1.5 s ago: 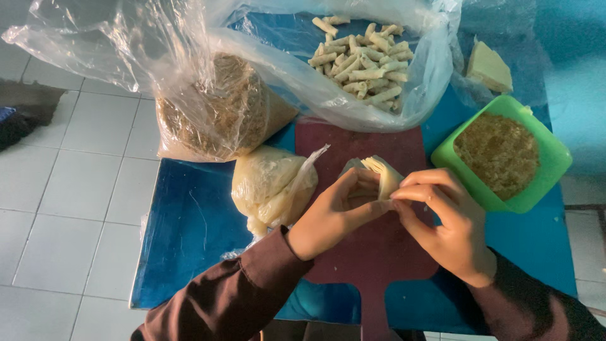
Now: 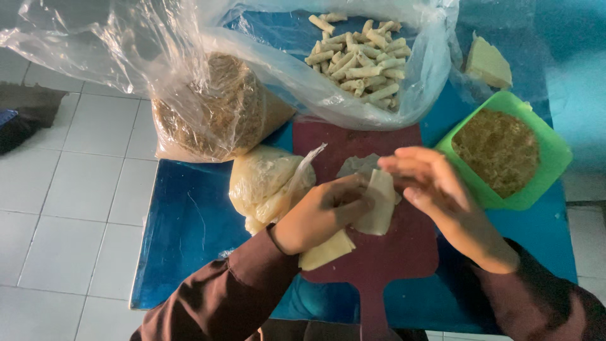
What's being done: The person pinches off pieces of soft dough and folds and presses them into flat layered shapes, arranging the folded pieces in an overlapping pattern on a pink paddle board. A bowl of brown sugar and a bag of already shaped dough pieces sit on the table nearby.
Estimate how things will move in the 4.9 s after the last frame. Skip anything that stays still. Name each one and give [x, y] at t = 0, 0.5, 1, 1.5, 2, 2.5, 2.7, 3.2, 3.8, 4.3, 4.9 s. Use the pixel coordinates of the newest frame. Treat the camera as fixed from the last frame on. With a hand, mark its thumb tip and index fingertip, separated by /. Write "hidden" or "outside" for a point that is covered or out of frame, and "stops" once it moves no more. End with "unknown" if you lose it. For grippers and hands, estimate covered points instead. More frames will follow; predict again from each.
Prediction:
small stack of pale yellow dough wrappers: [328, 250] [338, 242] [353, 230] [369, 218] [386, 204] [392, 206] [395, 208] [348, 192] [320, 257] [324, 258] [367, 218]
thin square dough wrapper: hidden hidden hidden hidden hidden hidden hidden [413, 239] [366, 214] [364, 206] hidden
left hand: [366, 206]/[376, 196] [351, 207]/[363, 190] [353, 197]/[342, 165] [355, 195]/[340, 161] [371, 202]/[373, 169] [382, 216]/[390, 189] [385, 219]/[391, 195] [333, 174]/[347, 174] [352, 222]/[348, 211] [352, 220]/[341, 196] [356, 225]/[368, 170]
right hand: [411, 189]/[400, 160] [380, 208]/[383, 193] [381, 199]/[386, 178] [382, 199]/[390, 185] [392, 213]/[386, 192] [408, 202]/[417, 182] [413, 200]/[412, 192] [422, 207]/[418, 197] [379, 217]/[374, 187] [380, 210]/[376, 183] [382, 230]/[364, 198]

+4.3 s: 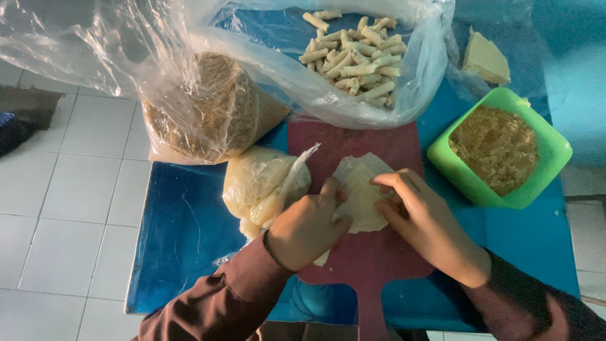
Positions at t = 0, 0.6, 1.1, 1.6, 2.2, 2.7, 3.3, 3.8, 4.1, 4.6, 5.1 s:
small stack of pale yellow dough wrappers: [322, 258] [364, 218] [378, 208] [384, 213] [384, 203] [386, 203] [383, 192] stops
left hand: [350, 219]/[338, 195] [353, 225]/[364, 169] [379, 230]/[377, 202] [375, 211]/[377, 206] [377, 215]/[376, 207] [376, 218]/[380, 187] [373, 210]/[373, 180] [379, 223]/[378, 178] [384, 230]/[377, 182] stops
right hand: [378, 209]/[374, 182] [379, 230]/[361, 197] [390, 214]/[404, 191] [394, 216]/[405, 205] [397, 215]/[403, 204] [405, 211]/[410, 196] [391, 233]/[401, 217] [403, 221]/[406, 215] [402, 223]/[405, 214] [401, 223]/[401, 215] [393, 235]/[403, 216]

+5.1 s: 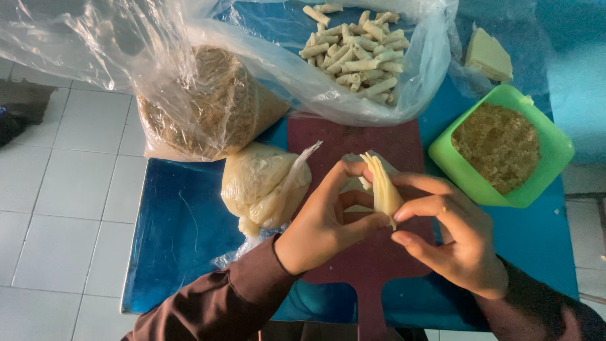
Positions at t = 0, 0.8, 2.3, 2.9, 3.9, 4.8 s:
small stack of pale yellow dough wrappers: [383, 189] [382, 188] [384, 188] [389, 188] [383, 192] [374, 197]
thin square dough wrapper: hidden hidden hidden hidden [405, 206] [414, 184]
left hand: [384, 226]/[378, 177] [381, 221]/[374, 177] [382, 226]/[380, 177] [382, 233]/[386, 185] [376, 223]/[382, 184] [359, 204]/[365, 184]
right hand: [394, 234]/[403, 214] [404, 231]/[400, 222] [412, 212]/[405, 211] [403, 227]/[402, 216] [425, 205]/[415, 187] [455, 173]/[457, 163]

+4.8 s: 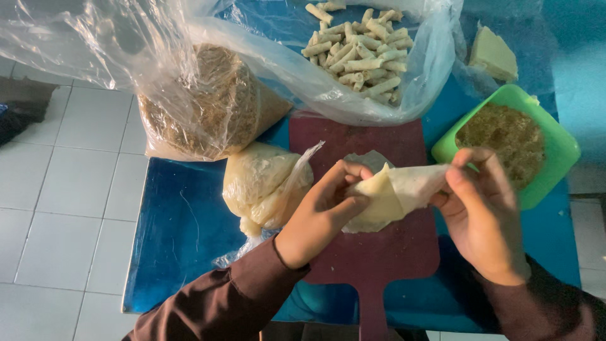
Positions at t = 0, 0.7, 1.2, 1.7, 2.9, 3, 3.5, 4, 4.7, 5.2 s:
small stack of pale yellow dough wrappers: [376, 197] [343, 242] hidden hidden [391, 204] [389, 205] [385, 191] [381, 189] [380, 188] [370, 198]
thin square dough wrapper: [417, 184] [383, 203] [370, 241] [362, 210] hidden hidden [365, 220] stops
left hand: [361, 204]/[368, 184] [372, 211]/[383, 199] [353, 244]/[373, 220] [350, 216]/[349, 177] [378, 227]/[375, 173] [382, 225]/[386, 197] [371, 214]/[379, 180] [376, 217]/[379, 179] [375, 213]/[379, 174] [355, 205]/[369, 185]
right hand: [458, 173]/[461, 163] [430, 191]/[424, 170] [379, 233]/[377, 218] [377, 215]/[385, 195] [406, 211]/[402, 191] [403, 210]/[401, 194] [386, 224]/[394, 203] [401, 211]/[393, 202] [400, 212]/[400, 202] [461, 174]/[450, 163]

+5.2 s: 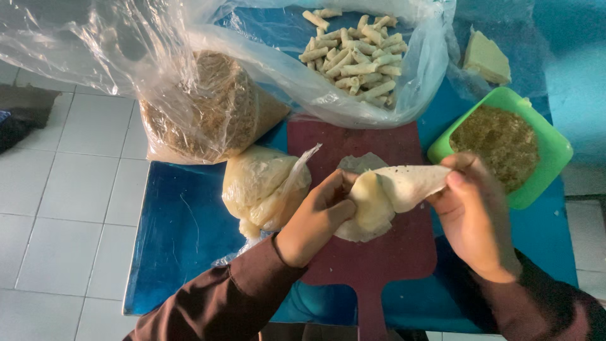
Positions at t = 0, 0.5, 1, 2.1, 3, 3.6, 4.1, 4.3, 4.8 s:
small stack of pale yellow dough wrappers: [368, 200] [337, 242] [346, 253] hidden [394, 203] [386, 200] [373, 207] [351, 216] [340, 248]
thin square dough wrapper: [412, 185] [440, 173] [381, 216] [363, 226] [366, 236] stops
thin square dough wrapper: hidden hidden hidden hidden hidden hidden [402, 201] [430, 176] [382, 213]
left hand: [354, 208]/[367, 188] [344, 202]/[372, 208] [366, 225]/[376, 211] [350, 237]/[341, 211] [377, 217]/[379, 204] [371, 218]/[381, 195] [363, 218]/[367, 206] [341, 200]/[346, 211] [365, 216]/[370, 207]
right hand: [457, 175]/[447, 164] [481, 172]/[470, 159] [397, 208]/[381, 201] [377, 230]/[374, 211] [413, 198]/[409, 191] [390, 222]/[394, 203] [437, 181]/[426, 178] [464, 158]/[452, 154] [415, 206]/[415, 175]

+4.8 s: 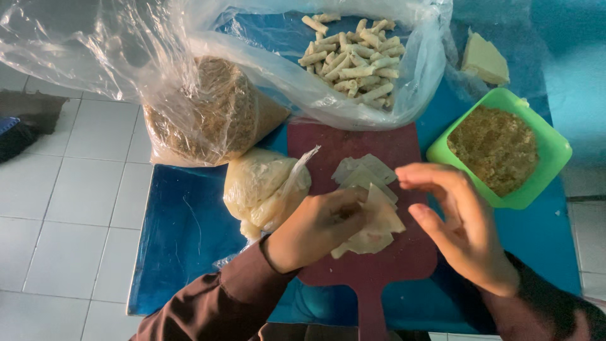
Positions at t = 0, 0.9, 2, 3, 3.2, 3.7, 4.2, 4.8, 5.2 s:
small stack of pale yellow dough wrappers: [341, 249] hidden [356, 243] [389, 200] [380, 216] [331, 231] [333, 246] [329, 247] [325, 247]
thin square dough wrapper: [381, 214] [363, 230] [369, 237] [369, 237] [369, 237] [369, 237] hidden hidden hidden
thin square dough wrapper: hidden hidden hidden hidden hidden [401, 227] [371, 243] [364, 243] [365, 245]
left hand: [365, 218]/[371, 208] [351, 233]/[341, 211] [358, 228]/[366, 185] [362, 234]/[381, 205] [375, 220]/[377, 192] [330, 193]/[351, 195] [359, 249]/[351, 237] [350, 233]/[340, 229] [345, 252]/[346, 225]
right hand: [415, 207]/[414, 176] [379, 240]/[374, 222] [368, 260]/[360, 216] [404, 215]/[404, 201] [395, 231]/[391, 220] [413, 210]/[411, 212] [383, 239]/[385, 228] [378, 242]/[376, 227] [378, 240]/[375, 216]

